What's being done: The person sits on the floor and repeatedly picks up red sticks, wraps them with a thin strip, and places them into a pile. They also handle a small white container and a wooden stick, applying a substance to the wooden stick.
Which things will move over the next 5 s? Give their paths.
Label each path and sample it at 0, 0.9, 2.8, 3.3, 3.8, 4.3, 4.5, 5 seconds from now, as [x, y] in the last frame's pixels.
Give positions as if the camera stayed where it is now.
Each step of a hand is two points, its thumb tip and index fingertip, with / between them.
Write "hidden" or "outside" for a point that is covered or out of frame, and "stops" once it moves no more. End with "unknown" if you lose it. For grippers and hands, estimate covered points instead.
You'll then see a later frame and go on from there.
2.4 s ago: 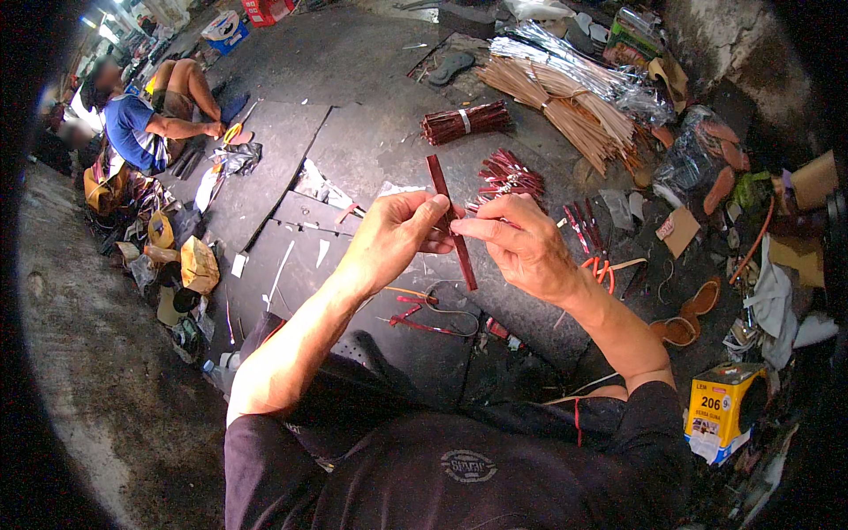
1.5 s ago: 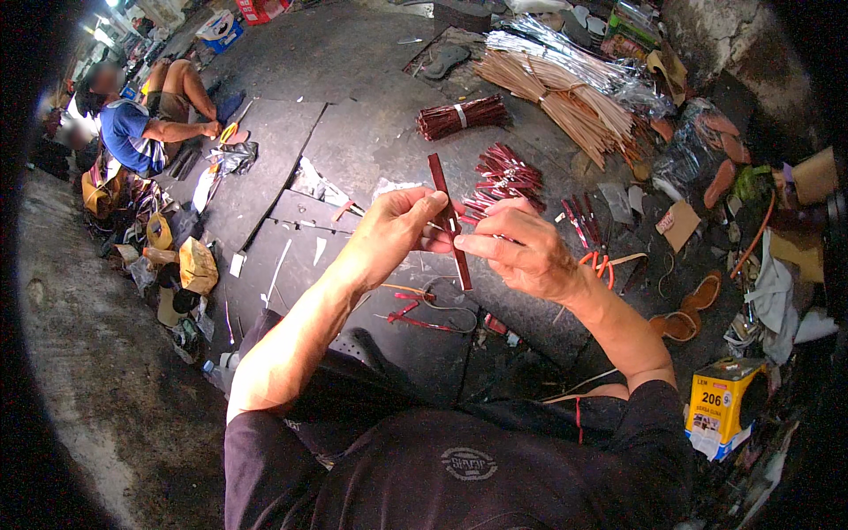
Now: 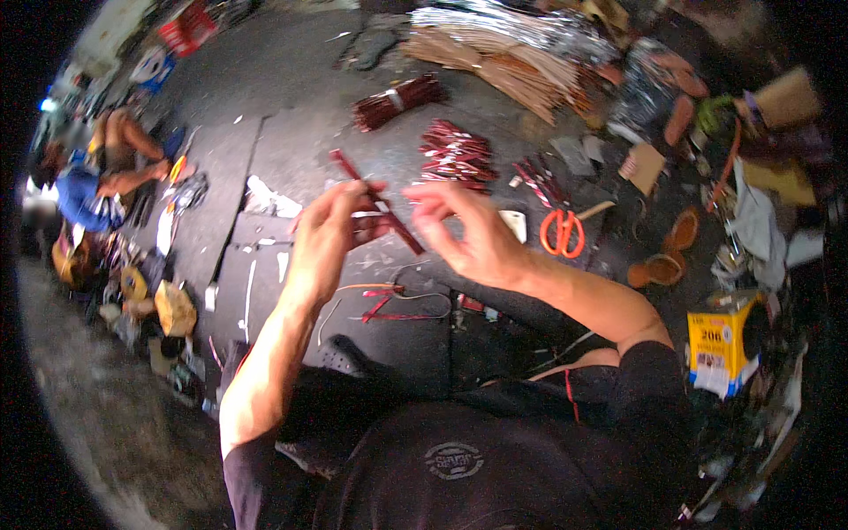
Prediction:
dark red strip with thin wrap: [378, 201] [563, 181] hidden hidden hidden hidden hidden hidden
dark red strip with thin wrap: hidden hidden [374, 185] [380, 191] [387, 197] [395, 202] [403, 214] [415, 244]
left hand: [357, 184]/[380, 190] [405, 235]/[407, 217] [350, 167]/[367, 172] [374, 181]/[375, 160] [372, 176]/[385, 174] [376, 175]/[391, 173] [378, 179]/[395, 180] [397, 203]/[409, 214]
right hand: [426, 230]/[414, 206] [566, 190]/[573, 186] [448, 192]/[454, 153] [508, 222]/[514, 205] [501, 266]/[510, 234] [497, 261]/[513, 237] [494, 256]/[516, 246] [466, 241]/[433, 237]

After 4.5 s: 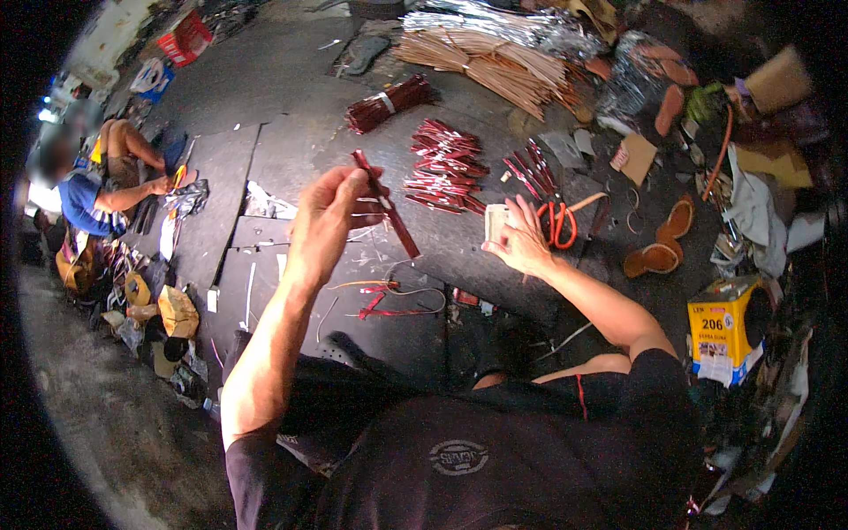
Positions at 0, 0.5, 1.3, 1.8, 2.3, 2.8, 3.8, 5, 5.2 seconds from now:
dark red strip with thin wrap: [386, 204] [397, 232] [390, 236] [395, 239] [399, 235] [392, 235] [401, 235] [493, 158] [569, 171]
left hand: [360, 171]/[378, 173] [378, 192]/[391, 204] [372, 193]/[391, 202] [385, 196]/[398, 209] [388, 196]/[399, 209] [376, 193]/[390, 203] [390, 196]/[398, 208] [368, 198]/[368, 181] [382, 212]/[384, 192]
right hand: [485, 249]/[507, 240] [445, 226]/[410, 221] [430, 248]/[396, 249] [434, 241]/[403, 236] [435, 227]/[403, 227] [425, 237]/[392, 237] [441, 220]/[412, 221] [506, 161]/[507, 150] [563, 173]/[568, 167]

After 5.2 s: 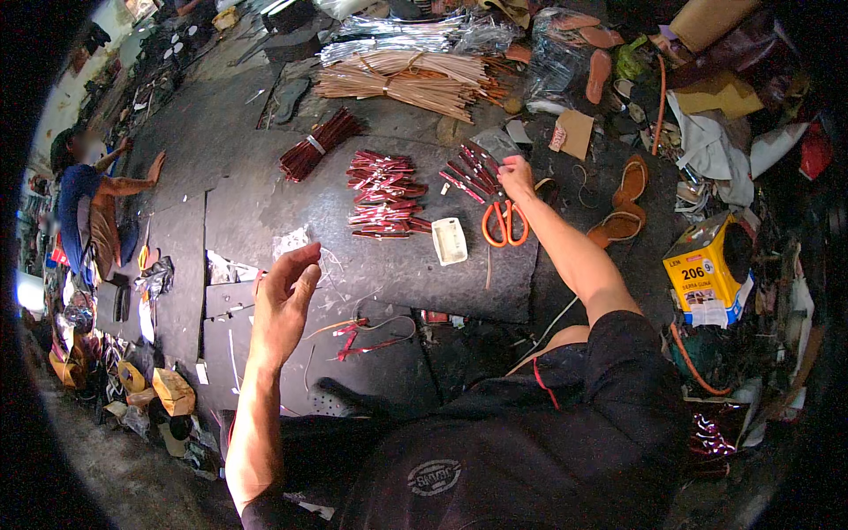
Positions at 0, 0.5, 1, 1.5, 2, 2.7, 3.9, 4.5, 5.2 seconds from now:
dark red strip with thin wrap: hidden hidden [347, 227] [294, 252] [302, 252] [321, 262] [331, 296] [340, 297] [345, 304]
left hand: [313, 269]/[311, 248] [309, 270]/[309, 251] [306, 287]/[303, 275] [285, 247]/[289, 236] [290, 242]/[297, 234] [289, 238]/[315, 237] [302, 258]/[330, 267] [315, 259]/[337, 270] [323, 266]/[344, 278]
right hand: [493, 168]/[497, 161] [401, 230]/[396, 221] [369, 235]/[356, 219] [351, 257]/[343, 219] [445, 274]/[442, 241] [435, 266]/[453, 253] [368, 291]/[336, 302] [377, 290]/[345, 308] [372, 279]/[341, 291]

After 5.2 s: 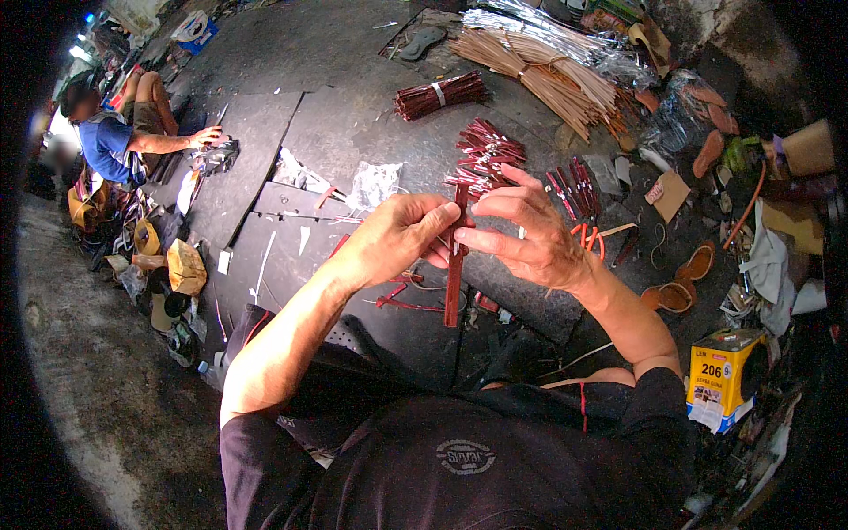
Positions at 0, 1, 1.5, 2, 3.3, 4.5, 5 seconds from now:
dark red strip with thin wrap: [456, 254] [443, 193] [575, 207] hidden hidden hidden hidden
left hand: [457, 208]/[464, 229] [416, 168]/[430, 164] [447, 209]/[440, 184] [425, 213]/[430, 198] [425, 193]/[434, 194] [449, 192]/[453, 188] [436, 182]/[446, 188]
right hand: [489, 244]/[464, 241] [491, 229]/[487, 205] [568, 222]/[577, 219] [489, 207]/[487, 193] [453, 232]/[442, 201] [523, 277]/[531, 246] [519, 267]/[529, 239]

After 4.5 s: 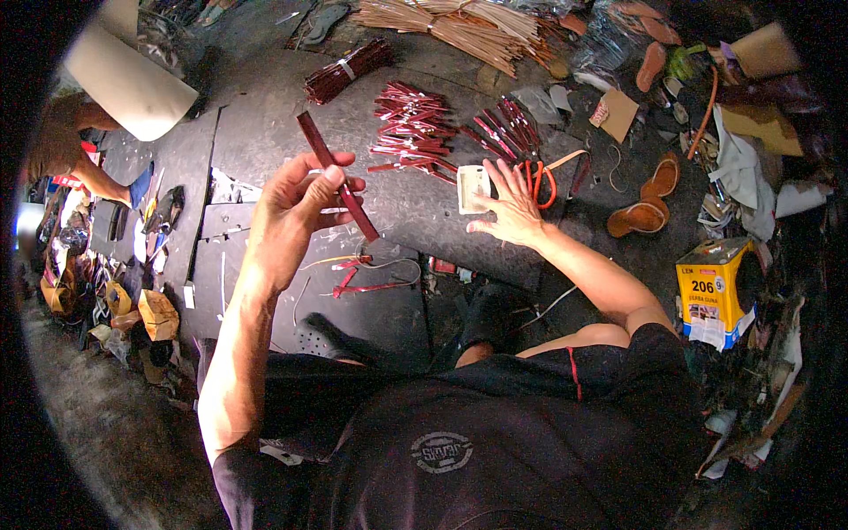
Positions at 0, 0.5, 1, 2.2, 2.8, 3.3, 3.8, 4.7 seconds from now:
dark red strip with thin wrap: [337, 176] [337, 176] [351, 188] [360, 216] [367, 227] [366, 225] [344, 176] [507, 134]
left hand: [339, 167]/[350, 160] [326, 160]/[345, 162] [327, 161]/[360, 167] [342, 182]/[367, 201] [355, 191]/[376, 213] [355, 190]/[375, 206] [312, 158]/[339, 152] [354, 192]/[363, 179]
right hand: [473, 231]/[476, 196] [466, 222]/[472, 190] [462, 186]/[471, 181] [408, 223]/[368, 229] [403, 221]/[370, 218] [407, 229]/[372, 233] [400, 210]/[391, 180] [508, 149]/[513, 143]

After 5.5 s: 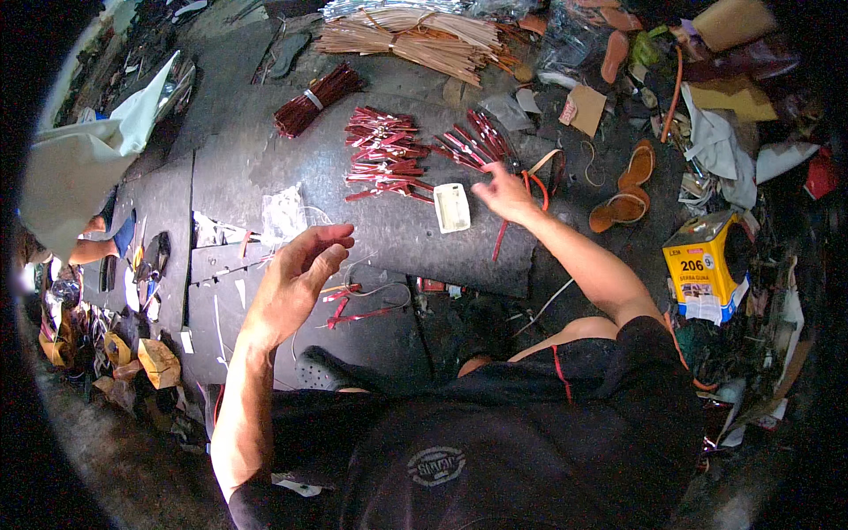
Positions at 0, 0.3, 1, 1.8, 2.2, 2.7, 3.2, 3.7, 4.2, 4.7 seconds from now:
dark red strip with thin wrap: hidden hidden hidden [368, 219] [351, 223] [313, 223] [317, 221] [324, 223] [309, 235] [319, 256]
small white rectangular container: [452, 207] [457, 207] [476, 198] stops
left hand: [343, 248]/[350, 232] [335, 252]/[342, 234] [346, 261]/[349, 245] [350, 262]/[352, 256] [335, 213]/[349, 215] [302, 213]/[308, 201] [291, 204]/[311, 203] [295, 202]/[319, 201] [278, 208]/[305, 206] [289, 227]/[317, 230]
right hand: [480, 193]/[491, 170] [474, 204]/[473, 174] [434, 206]/[428, 197] [402, 229]/[390, 201] [389, 243]/[373, 207] [463, 190]/[470, 177] [475, 235]/[483, 199] [468, 230]/[484, 205] [425, 187]/[415, 180] [354, 241]/[312, 250]

